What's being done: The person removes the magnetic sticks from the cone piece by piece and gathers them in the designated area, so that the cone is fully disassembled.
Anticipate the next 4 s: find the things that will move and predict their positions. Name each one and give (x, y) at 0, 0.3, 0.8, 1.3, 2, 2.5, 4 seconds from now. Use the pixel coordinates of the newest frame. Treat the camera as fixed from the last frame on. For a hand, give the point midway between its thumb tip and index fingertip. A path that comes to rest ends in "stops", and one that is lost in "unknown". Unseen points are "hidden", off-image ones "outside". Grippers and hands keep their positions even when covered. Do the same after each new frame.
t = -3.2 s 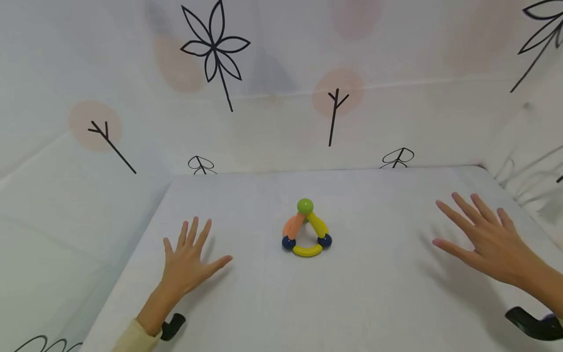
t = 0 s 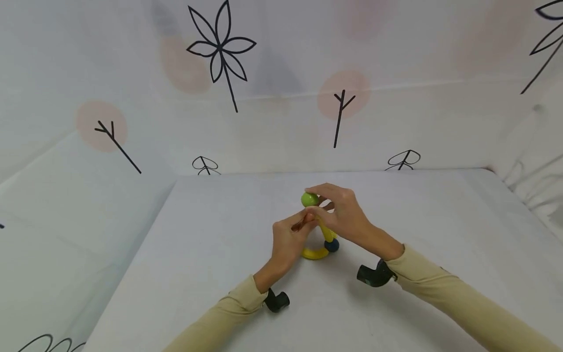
green magnetic ball: (310, 199) (325, 194) (345, 190) (346, 199) stops
straight yellow magnetic stick: (325, 229) (325, 229) (325, 229) (325, 229) (325, 229) (325, 229) (356, 245)
straight orange magnetic stick: (307, 220) (308, 220) (308, 221) (309, 220) (305, 222) (292, 230) (278, 253)
left hand: (324, 216) (323, 216) (325, 216) (326, 217) (322, 217) (305, 221) (285, 254)
right hand: (315, 202) (331, 196) (352, 191) (354, 198) (353, 197) (334, 211) (374, 247)

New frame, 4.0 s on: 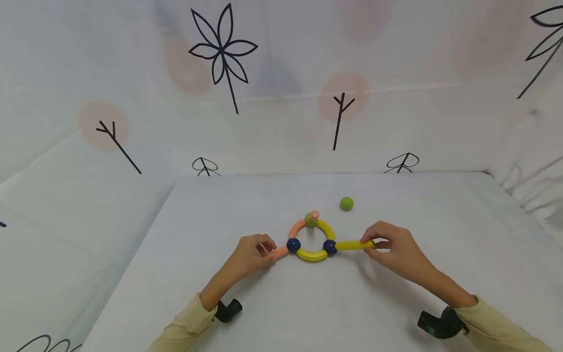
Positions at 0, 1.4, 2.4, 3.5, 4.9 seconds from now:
straight orange magnetic stick: (314, 215) (307, 198) (307, 205) (299, 200) (299, 200)
chain of curved yellow sticks and magnetic balls: (311, 255) (311, 255) (311, 255) (325, 241) (324, 238)
left hand: (284, 255) (312, 185) (316, 206) (340, 244) (342, 242)
right hand: (372, 248) (374, 259) (373, 256) (370, 255) (373, 259)

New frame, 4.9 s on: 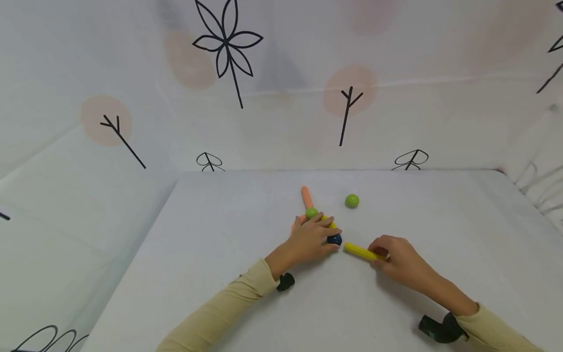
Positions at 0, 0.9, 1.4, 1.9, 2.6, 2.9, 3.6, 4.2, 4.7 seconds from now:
straight yellow magnetic stick: (363, 253) (393, 234) (393, 209) (390, 201) stops
straight orange magnetic stick: hidden hidden hidden hidden (284, 279) (283, 276) (315, 285) (334, 278) (345, 261)
straight orange magnetic stick: (307, 198) (307, 198) (307, 198) (307, 198) (287, 206) (288, 206) (270, 220) (256, 238) hidden
chain of curved yellow sticks and magnetic balls: (330, 237) (328, 235) (327, 234) (327, 238) (323, 244) (321, 245) (326, 242) (323, 236) (318, 228)
right hand: (380, 259) (415, 238) (413, 210) (408, 200) (409, 202) (401, 213) (364, 257) (339, 283) (355, 266)

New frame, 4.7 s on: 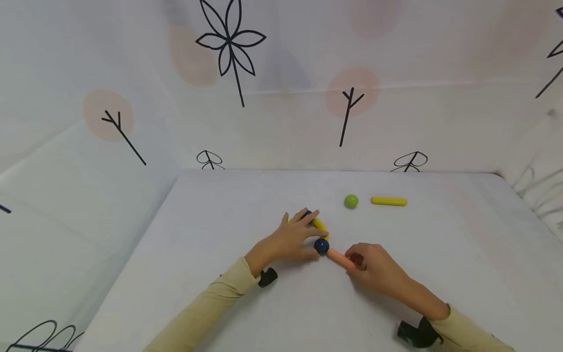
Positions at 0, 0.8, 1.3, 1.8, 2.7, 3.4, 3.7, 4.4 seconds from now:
straight orange magnetic stick: (343, 260) (353, 262) (384, 260) (399, 232) (395, 213) stops
straight orange magnetic stick: hidden hidden hidden hidden hidden (277, 275) (278, 275) (318, 278)
curved orange magnetic stick: hidden hidden hidden hidden hidden (312, 253) (312, 253) (314, 236)
chain of curved yellow sticks and magnetic balls: (317, 228) (314, 224) (311, 222) (311, 222) (311, 222) (315, 231) (312, 230) (296, 247)
right hand: (354, 265) (371, 268) (402, 265) (417, 235) (414, 213) (403, 214) (382, 231) (336, 279)

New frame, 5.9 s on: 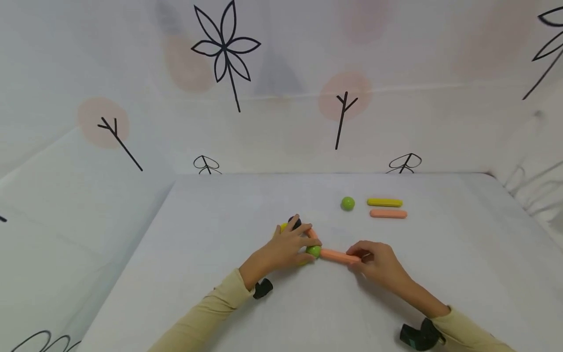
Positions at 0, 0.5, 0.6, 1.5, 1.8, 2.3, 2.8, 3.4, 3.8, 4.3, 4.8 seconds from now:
straight orange magnetic stick: (340, 257) (341, 257) (341, 258) (391, 249) (395, 237) (392, 228) stops
curved orange magnetic stick: (312, 235) (311, 234) (311, 234) (311, 234) (311, 234) (311, 234) (311, 234) (309, 232) (321, 242) (322, 245) (324, 247)
chain of curved yellow sticks and magnetic balls: (298, 242) (298, 241) (298, 241) (296, 241) (296, 241) (295, 241) (296, 241) (287, 255) stops
left hand: (326, 254) (327, 254) (327, 254) (325, 253) (325, 252) (325, 252) (325, 250) (300, 226) (312, 230) stops
right hand: (357, 262) (358, 262) (358, 264) (408, 252) (412, 238) (409, 226) (409, 227) (373, 229) (326, 235) stops

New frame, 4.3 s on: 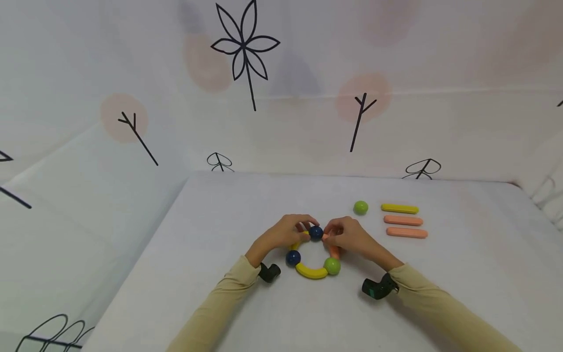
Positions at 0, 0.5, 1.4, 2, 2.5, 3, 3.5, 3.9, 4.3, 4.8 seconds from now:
curved orange magnetic stick: (333, 248) (336, 251) (354, 271) (360, 280) (361, 284) (363, 285) (365, 285) (391, 277) (413, 264) (438, 237)
left hand: (322, 233) (320, 233) (293, 231) (291, 233) (327, 259) (349, 280) stops
right hand: (332, 239) (337, 239) (361, 266) (372, 282) (374, 286) (375, 288) (380, 288) (405, 281) (427, 269) (451, 242)

